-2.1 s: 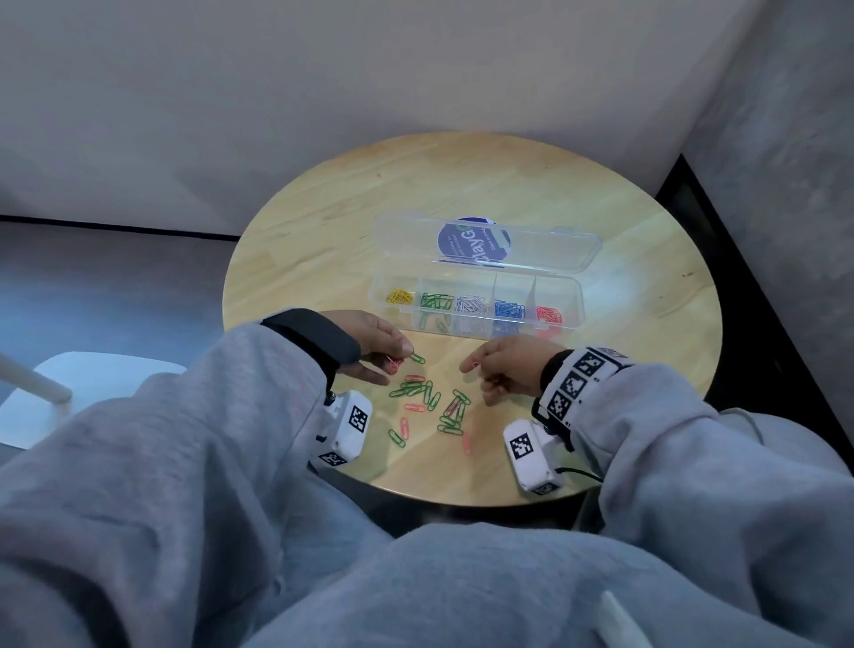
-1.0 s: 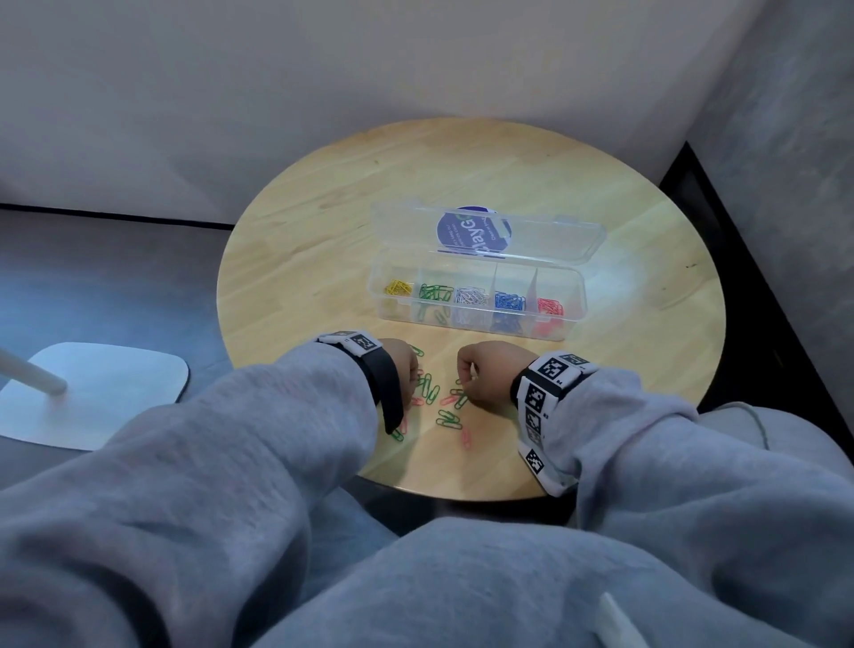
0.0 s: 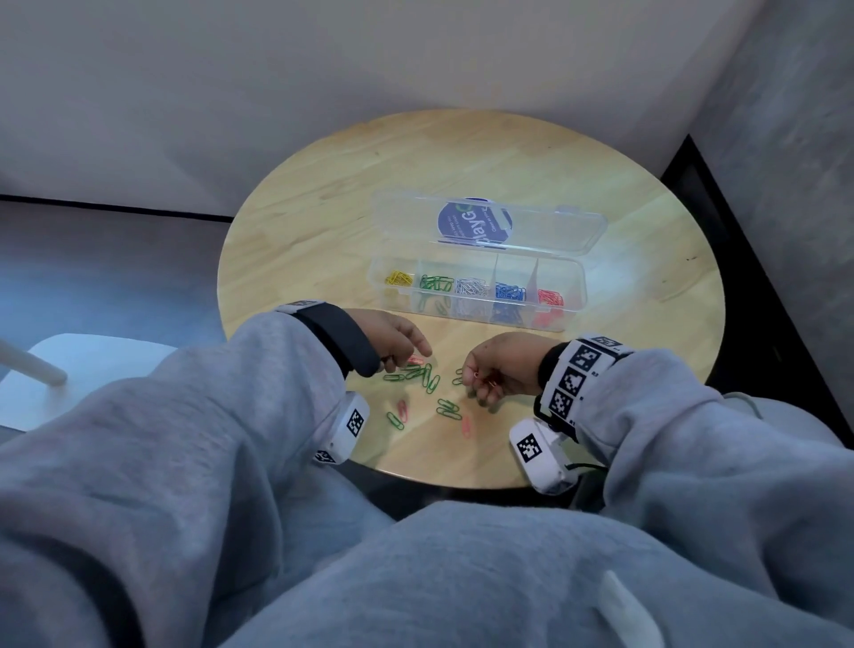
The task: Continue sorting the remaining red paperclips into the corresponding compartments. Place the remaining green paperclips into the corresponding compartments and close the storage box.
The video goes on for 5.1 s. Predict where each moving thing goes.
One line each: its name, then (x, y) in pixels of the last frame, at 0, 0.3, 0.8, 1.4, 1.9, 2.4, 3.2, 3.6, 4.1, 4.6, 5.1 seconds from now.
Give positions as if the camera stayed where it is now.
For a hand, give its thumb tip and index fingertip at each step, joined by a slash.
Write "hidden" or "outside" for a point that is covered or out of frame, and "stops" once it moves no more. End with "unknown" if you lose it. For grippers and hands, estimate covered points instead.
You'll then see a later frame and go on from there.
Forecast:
bunch of red paperclips: (398, 358) (395, 363) hidden hidden (348, 310) (390, 298) (539, 277) (550, 297) stops
bunch of red paperclips: (484, 382) (480, 376) (474, 366) (466, 355) (456, 350) (448, 345) (588, 286) (553, 298) stops
bunch of green paperclips: (450, 408) (450, 408) (450, 408) (450, 408) (450, 408) (450, 408) (450, 408) (450, 408) (450, 408) (474, 365) (481, 375)
left hand: (398, 357)/(420, 359) (402, 362)/(403, 367) (397, 418)/(407, 411) (388, 344)/(386, 337) (348, 302)/(369, 305) (407, 260)/(417, 284) (573, 238)/(574, 256) (545, 257)/(552, 258) (382, 353)/(398, 333) (394, 373)/(417, 363) (401, 386)/(397, 365)
right hand: (484, 376)/(468, 385) (472, 425)/(454, 424) (477, 415)/(476, 417) (463, 348)/(448, 352) (412, 362)/(414, 357) (446, 354)/(455, 344) (597, 275)/(592, 262) (578, 268)/(570, 269) (489, 382)/(470, 353) (468, 392)/(458, 372) (472, 388)/(470, 377)

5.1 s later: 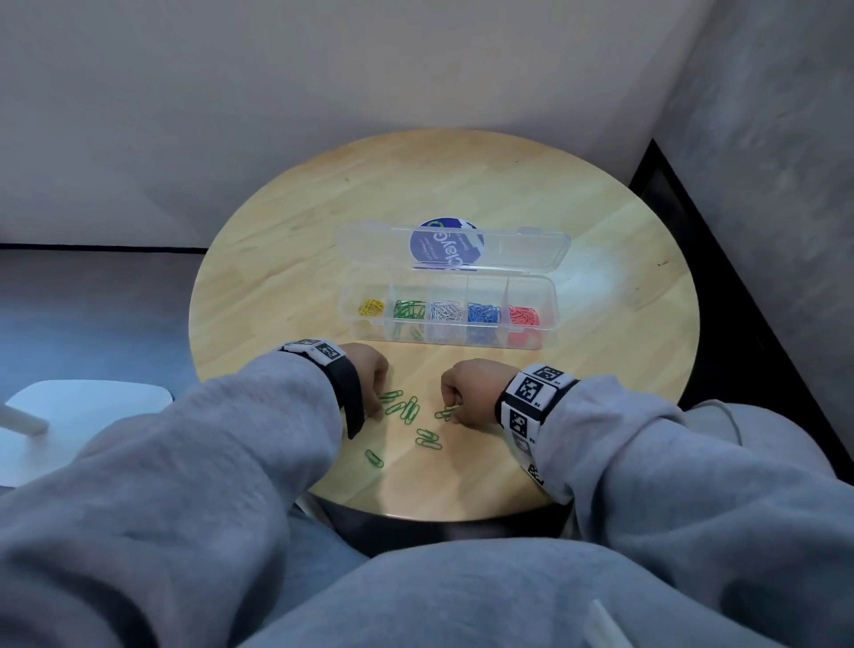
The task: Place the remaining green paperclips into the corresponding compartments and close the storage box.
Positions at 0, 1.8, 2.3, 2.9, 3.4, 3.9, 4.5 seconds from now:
bunch of green paperclips: (388, 399) hidden hidden hidden hidden (388, 363) hidden
bunch of green paperclips: (447, 413) (446, 413) (471, 409) hidden hidden (495, 350) hidden
right hand: (451, 415)/(449, 403) (465, 408)/(448, 408) (468, 392)/(466, 389) (452, 399)/(461, 402) (456, 397)/(461, 405) (474, 356)/(465, 357) (434, 441)/(433, 396)

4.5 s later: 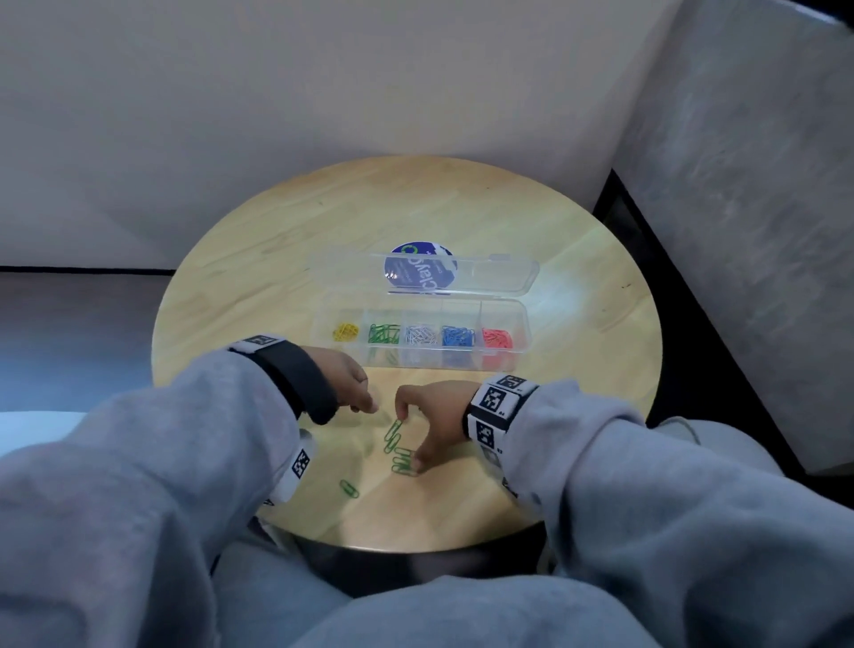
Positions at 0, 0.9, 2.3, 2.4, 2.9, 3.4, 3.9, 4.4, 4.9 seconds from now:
clear plastic storage box with hinged lid: (423, 309) (423, 309) (423, 309) (423, 309) (423, 309) (423, 309) (423, 309) (423, 309) (422, 331)
bunch of green paperclips: hidden hidden hidden hidden hidden (347, 333) (374, 325) (383, 333) (383, 333)
bunch of green paperclips: hidden hidden (489, 384) (487, 385) (488, 387) (446, 352) (386, 330) stops
left hand: (377, 411)/(356, 405) (350, 494)/(355, 475) (410, 412)/(411, 402) (409, 420)/(408, 407) (398, 424)/(399, 427) (353, 326)/(360, 329) (380, 302)/(378, 302) (403, 259)/(410, 267) (358, 350)/(364, 310)
right hand: (411, 468)/(409, 421) (429, 436)/(431, 436) (481, 376)/(470, 375) (482, 377)/(470, 375) (513, 394)/(472, 381) (471, 367)/(431, 350) (408, 321)/(390, 307) (448, 242)/(430, 223) (482, 353)/(461, 314)

